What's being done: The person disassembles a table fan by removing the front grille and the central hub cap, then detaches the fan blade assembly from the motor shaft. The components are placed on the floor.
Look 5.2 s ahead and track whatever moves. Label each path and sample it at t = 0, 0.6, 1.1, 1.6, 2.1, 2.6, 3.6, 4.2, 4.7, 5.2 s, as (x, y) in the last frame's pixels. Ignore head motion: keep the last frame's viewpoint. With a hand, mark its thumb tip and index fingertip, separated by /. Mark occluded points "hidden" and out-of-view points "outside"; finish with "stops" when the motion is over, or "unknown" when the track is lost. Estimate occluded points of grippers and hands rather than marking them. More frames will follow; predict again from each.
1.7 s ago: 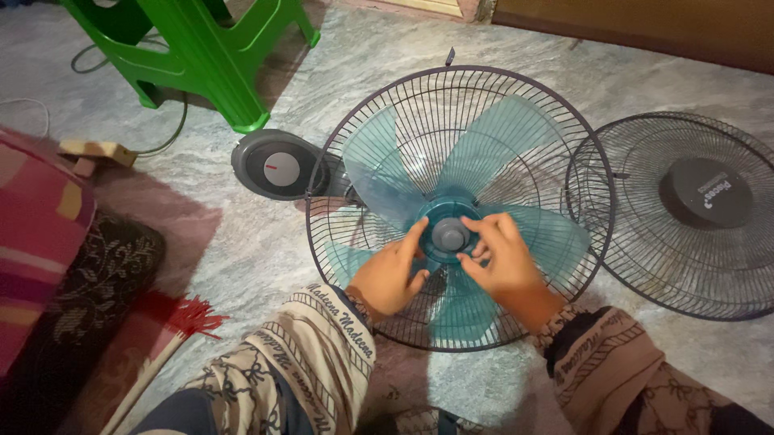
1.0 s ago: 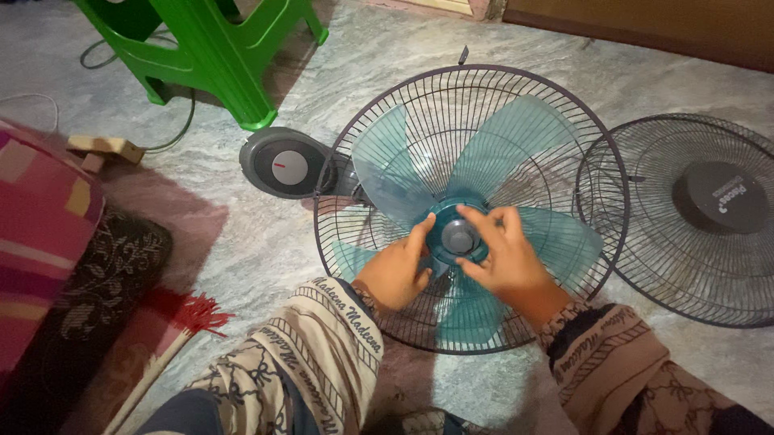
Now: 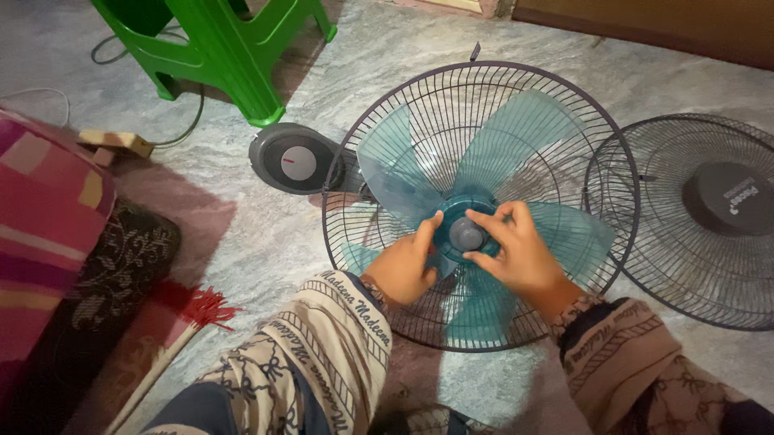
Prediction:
right hand: (467, 258)/(472, 211) (460, 261)/(478, 210) (468, 261)/(473, 212) (470, 261)/(466, 216) (465, 258)/(461, 214) (452, 256)/(478, 208) (472, 254)/(489, 222) (470, 257)/(479, 210) (462, 253)/(494, 215) (470, 254)/(479, 208)

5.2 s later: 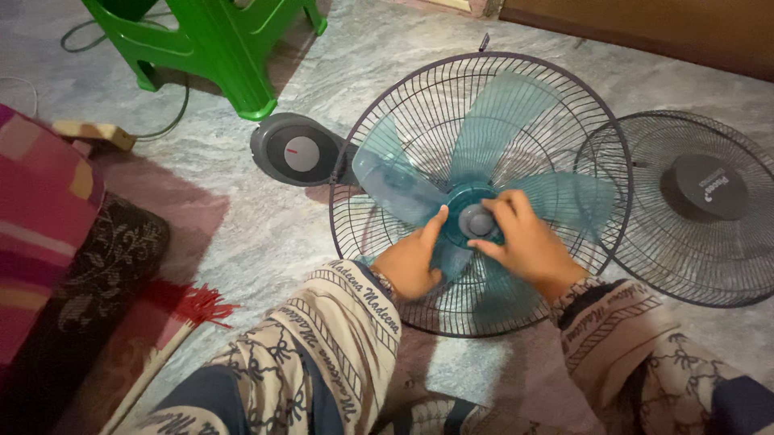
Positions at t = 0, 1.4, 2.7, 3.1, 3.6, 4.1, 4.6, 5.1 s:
gray round hub cap: (476, 221) (463, 223) stops
translucent teal fan blade assembly: (474, 215) (464, 217) stops
left hand: (435, 277)/(439, 205) (435, 282)/(436, 210) (444, 271)/(439, 214) (445, 273)/(434, 221) stops
right hand: (471, 247)/(480, 202) (456, 245)/(473, 207) (457, 248)/(471, 205) (455, 243)/(476, 214) (466, 253)/(467, 202) (458, 251)/(481, 218) (460, 248)/(474, 208) (471, 245)/(483, 224)

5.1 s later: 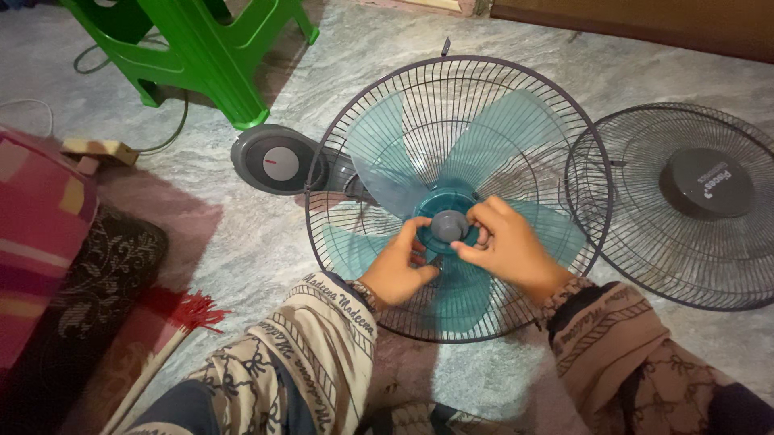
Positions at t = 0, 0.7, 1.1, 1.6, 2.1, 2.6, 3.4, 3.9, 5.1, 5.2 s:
gray round hub cap: (449, 227) (447, 233) (446, 231) (447, 231) (447, 232) (444, 233) (478, 224) (542, 236) (648, 307) (644, 308)
left hand: (435, 273)/(427, 224) (431, 240)/(429, 239) (430, 244)/(427, 240) (432, 242)/(429, 239) (431, 240)/(428, 240) (429, 239)/(429, 239) (467, 233)/(468, 237) (548, 246)/(545, 240) (674, 332)/(689, 284) (661, 336)/(681, 288)
right hand: (456, 247)/(469, 225) (467, 245)/(472, 224) (467, 235)/(471, 226) (467, 235)/(469, 227) (464, 233)/(469, 231) (463, 236)/(467, 235) (509, 229)/(505, 224) (596, 244)/(588, 233) (701, 313)/(707, 293) (698, 313)/(704, 292)

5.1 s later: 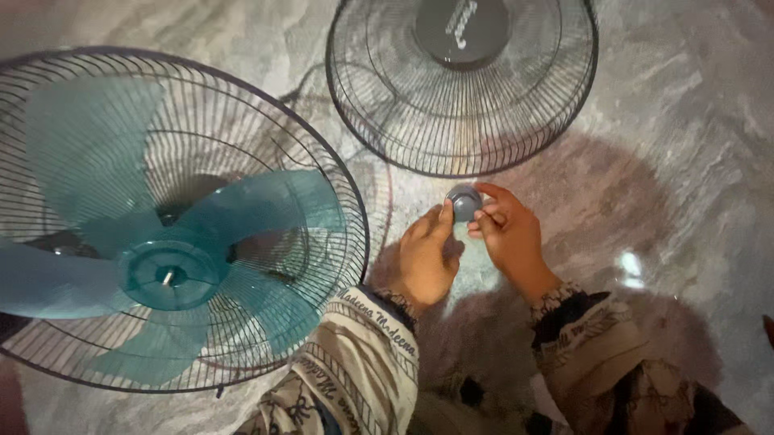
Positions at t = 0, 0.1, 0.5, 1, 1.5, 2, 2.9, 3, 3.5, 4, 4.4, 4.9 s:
gray round hub cap: (464, 203) (463, 205) (462, 210) (467, 207) (468, 218) stops
translucent teal fan blade assembly: (171, 272) (171, 272) (171, 272) (171, 272) (171, 272) (171, 272) (171, 272) (171, 272) (171, 272) (171, 272) (196, 281) (198, 283)
left hand: (456, 254)/(448, 199) (454, 259)/(448, 202) (450, 260)/(447, 208) (459, 261)/(455, 202) (454, 244)/(445, 190) (452, 244)/(454, 194) (307, 315)/(278, 253) (273, 338)/(234, 273) (124, 408)/(60, 349) (135, 383)/(53, 326) (157, 374)/(59, 319) (159, 361)/(69, 316)
right hand: (476, 214)/(475, 188) (474, 216)/(472, 190) (464, 225)/(466, 195) (470, 221)/(477, 190) (469, 225)/(483, 187) (458, 235)/(474, 186) (340, 312)/(313, 248) (312, 333)/(274, 269) (183, 385)/(101, 340) (173, 376)/(98, 304) (186, 362)/(109, 286) (186, 360)/(99, 293)

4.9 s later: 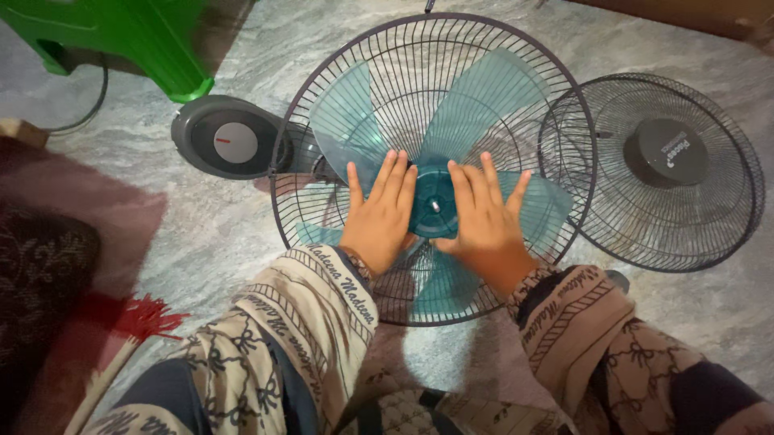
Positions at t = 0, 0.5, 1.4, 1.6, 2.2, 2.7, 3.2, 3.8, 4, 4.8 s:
translucent teal fan blade assembly: (434, 202) (433, 201) (433, 203) (433, 205) (433, 205) (440, 215) (467, 216) (534, 233) (552, 234) (661, 233)
left hand: (414, 234)/(409, 168) (414, 234)/(409, 168) (414, 241)/(409, 170) (413, 242)/(409, 169) (415, 244)/(410, 170) (419, 254)/(415, 176) (442, 261)/(446, 178) (504, 278)/(521, 191) (522, 279)/(541, 188) (635, 277)/(661, 184)
right hand: (436, 243)/(453, 163) (438, 242)/(453, 166) (438, 244)/(454, 169) (440, 244)/(454, 169) (441, 249)/(455, 170) (446, 258)/(462, 178) (472, 265)/(497, 181) (536, 287)/(577, 199) (555, 287)/(599, 199) (666, 283)/(728, 196)

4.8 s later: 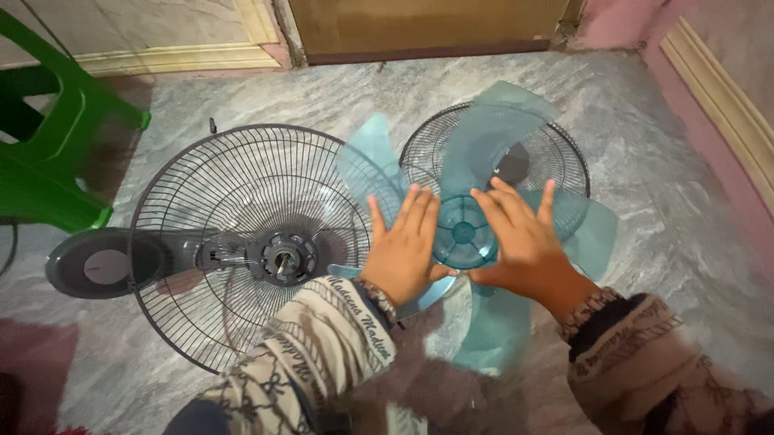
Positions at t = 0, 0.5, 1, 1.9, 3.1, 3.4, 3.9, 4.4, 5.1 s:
translucent teal fan blade assembly: (463, 232) (505, 208) (519, 179) (500, 146) (508, 158) stops
left hand: (451, 276)/(433, 197) (494, 247)/(479, 177) (509, 203)/(499, 143) (488, 168)/(485, 120) (500, 171)/(503, 118) (499, 171)/(508, 129) (520, 201)/(533, 165) (489, 229)/(499, 182) (319, 280)/(303, 225)
right hand: (472, 273)/(477, 193) (515, 242)/(521, 172) (528, 208)/(535, 145) (502, 171)/(515, 119) (504, 174)/(519, 132) (510, 184)/(524, 143) (531, 207)/(546, 172) (502, 231)/(512, 188) (348, 289)/(343, 233)

